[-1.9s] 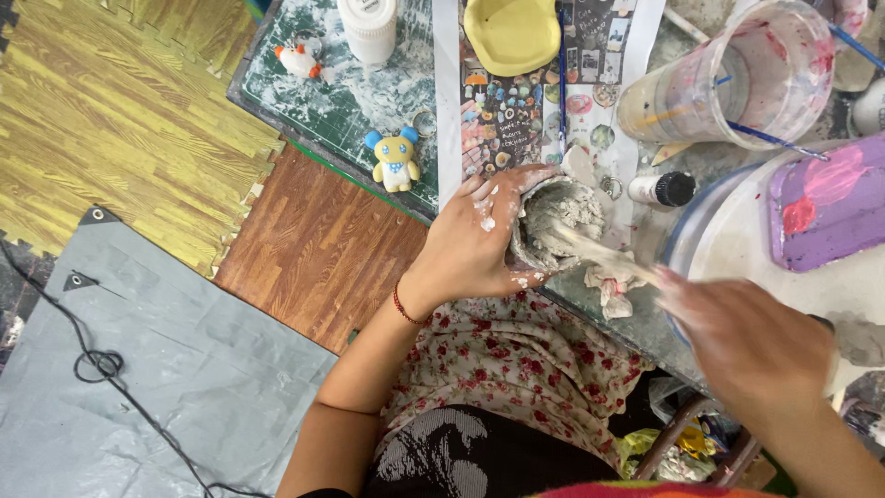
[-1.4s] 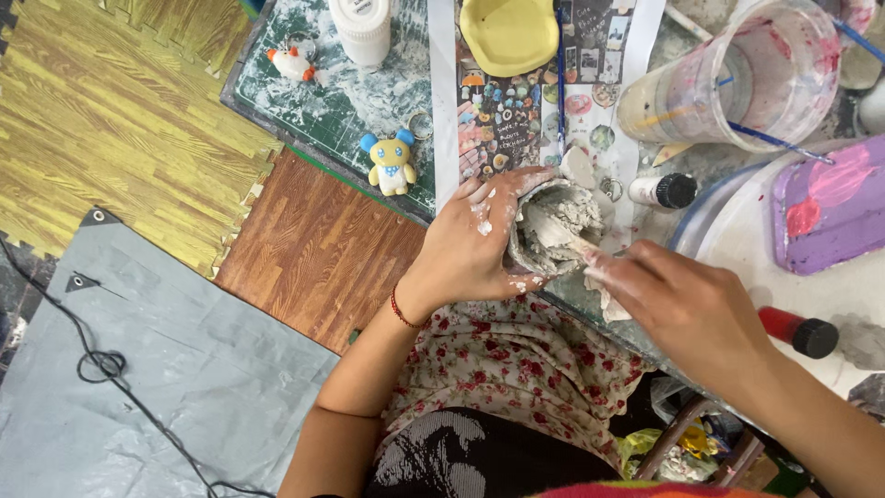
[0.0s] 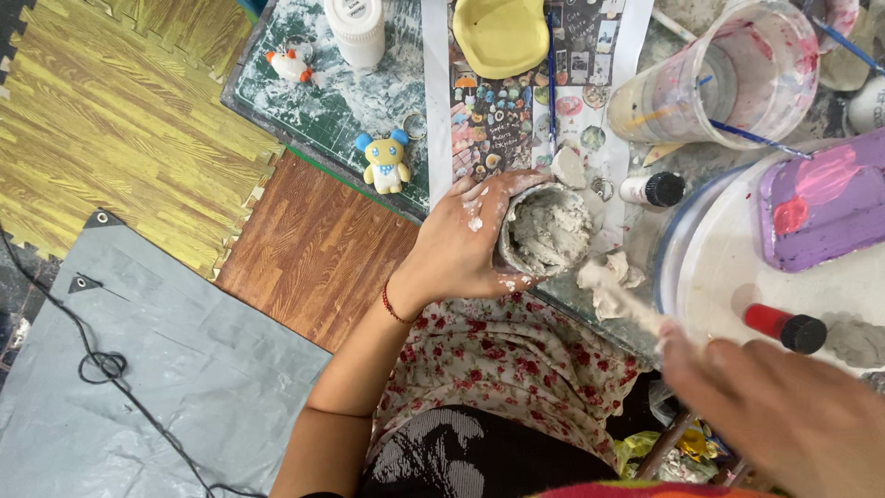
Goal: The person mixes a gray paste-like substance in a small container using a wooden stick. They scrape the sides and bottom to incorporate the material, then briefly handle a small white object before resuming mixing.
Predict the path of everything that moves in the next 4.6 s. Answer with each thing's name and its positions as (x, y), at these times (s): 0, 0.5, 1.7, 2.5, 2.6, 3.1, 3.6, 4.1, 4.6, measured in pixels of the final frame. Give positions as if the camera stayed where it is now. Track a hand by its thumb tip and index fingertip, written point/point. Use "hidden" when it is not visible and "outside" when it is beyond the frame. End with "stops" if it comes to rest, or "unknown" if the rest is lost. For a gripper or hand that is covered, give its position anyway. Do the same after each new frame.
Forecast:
small container of gray paste: (545, 230) (549, 228) (545, 231) (548, 232) (548, 232) (542, 230) (551, 215) (581, 266) (581, 266)
wooden mixing stick: (631, 304) (595, 240) (606, 269) (594, 276) (598, 279) (617, 288) (623, 253) (699, 278) (699, 278)
left hand: (530, 277)/(531, 174) (533, 274)/(520, 174) (531, 282)/(521, 180) (530, 280)/(512, 176) (530, 280)/(520, 178) (532, 283)/(522, 178) (544, 263)/(510, 164) (459, 276)/(459, 256) (548, 139)/(567, 129)
right hand: (730, 379)/(669, 323) (647, 299)/(630, 273) (704, 346)/(656, 296) (662, 343)/(625, 310) (678, 357)/(640, 324) (711, 360)/(642, 304) (607, 268)/(612, 238) (534, 287)/(536, 249) (675, 110)/(691, 113)

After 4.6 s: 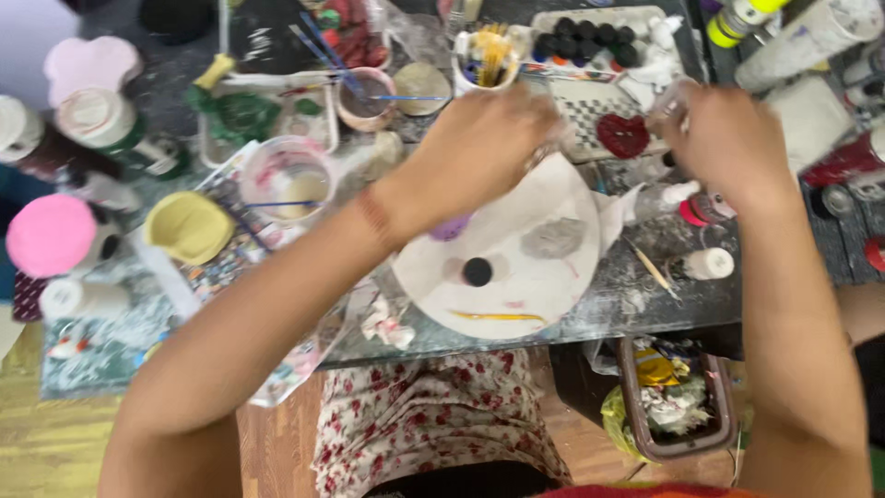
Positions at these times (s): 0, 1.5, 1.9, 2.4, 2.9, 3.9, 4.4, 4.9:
white clay lump: hidden (575, 81) (566, 232) (521, 258) (504, 227) (459, 191) stops
small white clay piece: hidden hidden hidden hidden (575, 253) (564, 245) (544, 238) (538, 232)
tiny white clay bit: hidden hidden hidden hidden hidden hidden (597, 274) (682, 290)
left hand: (527, 147)/(545, 138) (568, 74)/(529, 74) (563, 213)/(571, 197) (508, 271)/(509, 247) (501, 247)/(502, 212) (541, 261)/(554, 226) (541, 258)/(548, 232) (534, 239)/(547, 225)
right hand: (666, 115)/(682, 118) (588, 103)/(607, 97) (575, 251)/(602, 214) (537, 266)/(544, 256) (570, 264)/(582, 252) (566, 252)/(579, 238) (593, 285)/(606, 263) (676, 302)/(693, 295)

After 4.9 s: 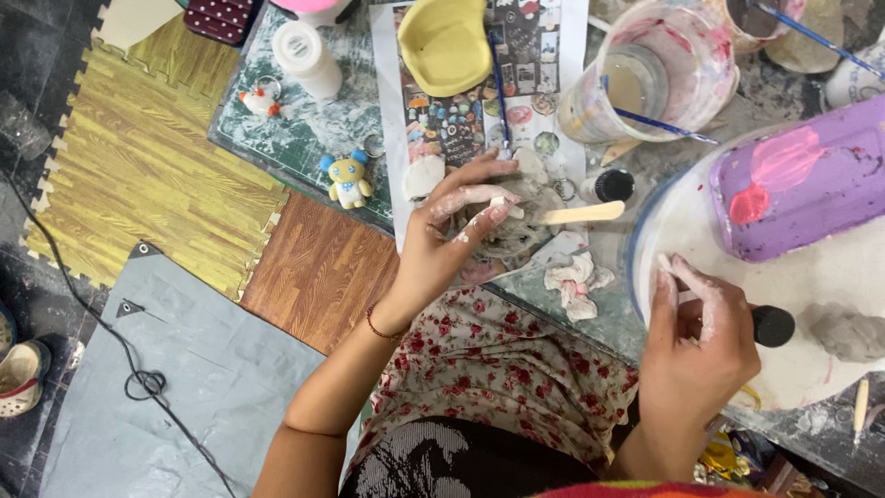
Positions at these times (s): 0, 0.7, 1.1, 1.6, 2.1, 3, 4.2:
small white clay piece: (506, 208) (542, 260) (547, 261) (542, 251) (558, 244) (560, 235) (570, 258)
tiny white clay bit: (664, 261) (682, 264) (682, 264) (682, 264) (682, 264) hidden hidden
left hand: (503, 215)/(514, 200) (541, 270)/(546, 256) (538, 271)/(549, 252) (531, 261)/(537, 244) (497, 224)/(498, 203) (473, 211)/(502, 154) (521, 265)/(556, 252)
right hand: (662, 277)/(677, 266) (596, 279)/(616, 272) (554, 273)/(565, 249) (555, 263)/(569, 248) (552, 245)/(562, 235) (564, 246)/(574, 228) (571, 264)/(583, 261)

